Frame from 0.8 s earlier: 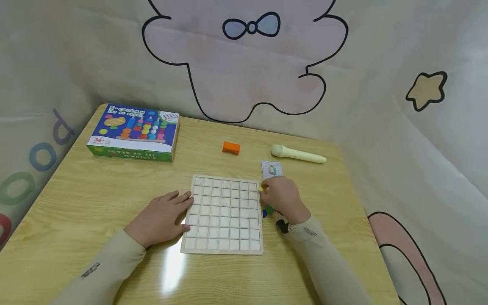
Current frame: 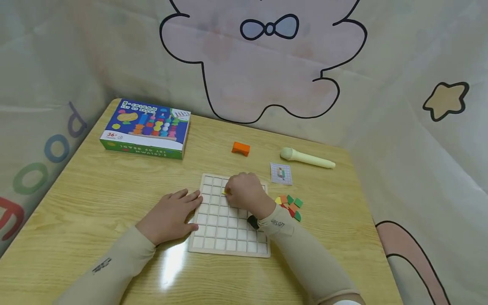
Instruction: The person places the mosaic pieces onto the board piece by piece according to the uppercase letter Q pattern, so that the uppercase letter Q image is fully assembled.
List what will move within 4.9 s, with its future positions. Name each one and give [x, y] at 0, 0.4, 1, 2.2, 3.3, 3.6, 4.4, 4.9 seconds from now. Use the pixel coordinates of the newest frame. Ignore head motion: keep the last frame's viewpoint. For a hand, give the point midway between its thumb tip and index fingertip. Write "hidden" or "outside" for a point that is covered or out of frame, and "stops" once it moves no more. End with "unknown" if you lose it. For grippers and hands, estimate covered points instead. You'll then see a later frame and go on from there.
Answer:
red square mosaic piece: [285, 206] [285, 207] [285, 209] [245, 197] [235, 193] stops
yellow mosaic piece: [278, 201] [278, 201] [278, 201] hidden [277, 199] [278, 200] [274, 198] [251, 195]
right hand: [230, 195] [233, 194] [289, 209] [249, 201] [281, 199] [279, 203] [274, 201] [253, 198]

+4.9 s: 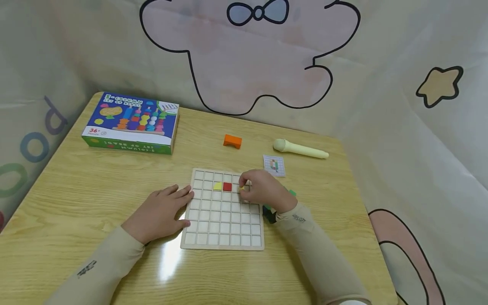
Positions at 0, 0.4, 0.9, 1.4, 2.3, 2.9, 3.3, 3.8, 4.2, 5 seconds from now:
orange square mosaic piece: [279, 193] [279, 193] [279, 193] [279, 193] [279, 193] [276, 194] [260, 193] [221, 198] stops
right hand: [245, 192] [240, 192] [262, 184] [293, 198] [284, 198] [281, 197] [265, 199] [227, 202] [219, 201] [294, 196]

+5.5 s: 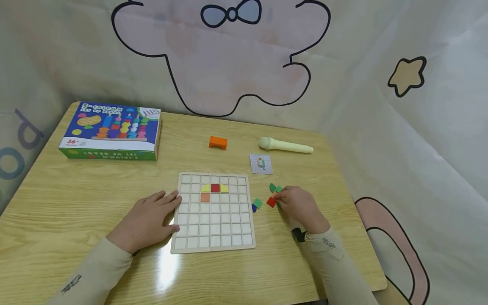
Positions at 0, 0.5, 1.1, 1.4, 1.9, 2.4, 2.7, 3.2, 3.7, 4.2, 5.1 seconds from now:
orange square mosaic piece: [275, 197] [274, 197] [272, 195] [268, 194] [223, 201] [204, 207] stops
green square mosaic piece: [278, 190] [278, 190] [278, 190] [278, 190] [278, 190] [278, 190] [278, 190] [278, 190] [280, 191] [280, 191] [223, 198]
right hand: [278, 201] [280, 202] [277, 200] [271, 196] [226, 204] [207, 211] [205, 213] [244, 200] [286, 194] [283, 195] [228, 203]

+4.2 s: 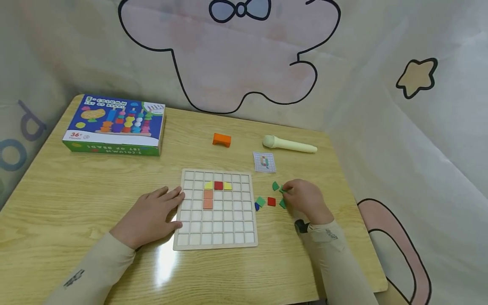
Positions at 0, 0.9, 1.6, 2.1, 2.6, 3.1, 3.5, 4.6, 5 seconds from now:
green square mosaic piece: [283, 190] [227, 195] stops
green square mosaic piece: [261, 202] hidden [260, 202] [263, 201] [230, 206] stops
red square mosaic piece: [271, 202] [271, 202] [271, 202] [271, 202] [271, 202] [272, 202] [273, 202] [238, 205] [221, 208]
right hand: [286, 194] [231, 201] [265, 201] [266, 203] [236, 210] [237, 204] [273, 204] [244, 209] [226, 212]

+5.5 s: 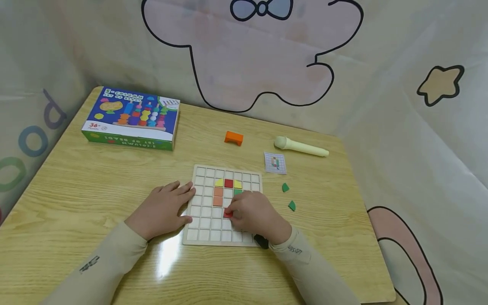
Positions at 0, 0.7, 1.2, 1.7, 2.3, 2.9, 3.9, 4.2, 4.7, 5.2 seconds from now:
green quarter-circle mosaic piece: [292, 206] [292, 206] [293, 206] [293, 207] [288, 208] [240, 215] stops
green quarter-circle mosaic piece: [285, 187] [285, 187] [285, 187] [285, 187] [285, 187] [285, 187] [286, 194] [286, 196] [283, 204] [277, 208]
right hand: [232, 216] [229, 218] [264, 213] [298, 210] [290, 212] [242, 218] [287, 196] [286, 199] [286, 207] [280, 211]

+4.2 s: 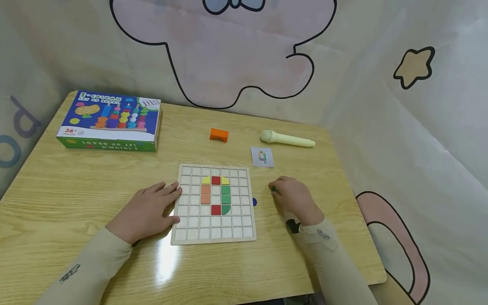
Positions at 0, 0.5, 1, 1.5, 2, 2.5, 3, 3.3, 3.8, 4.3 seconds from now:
green quarter-circle mosaic piece: [274, 189] [272, 198] [265, 202] [228, 208] [206, 210] stops
dark blue mosaic piece: [255, 202] [255, 202] [255, 202] [255, 202] [255, 202] [255, 202] [255, 202] [255, 202] [255, 204] [227, 219]
right hand: [274, 192] [275, 200] [269, 204] [231, 213] [209, 213] [206, 214] [256, 194] [257, 205] [257, 207] [230, 222]

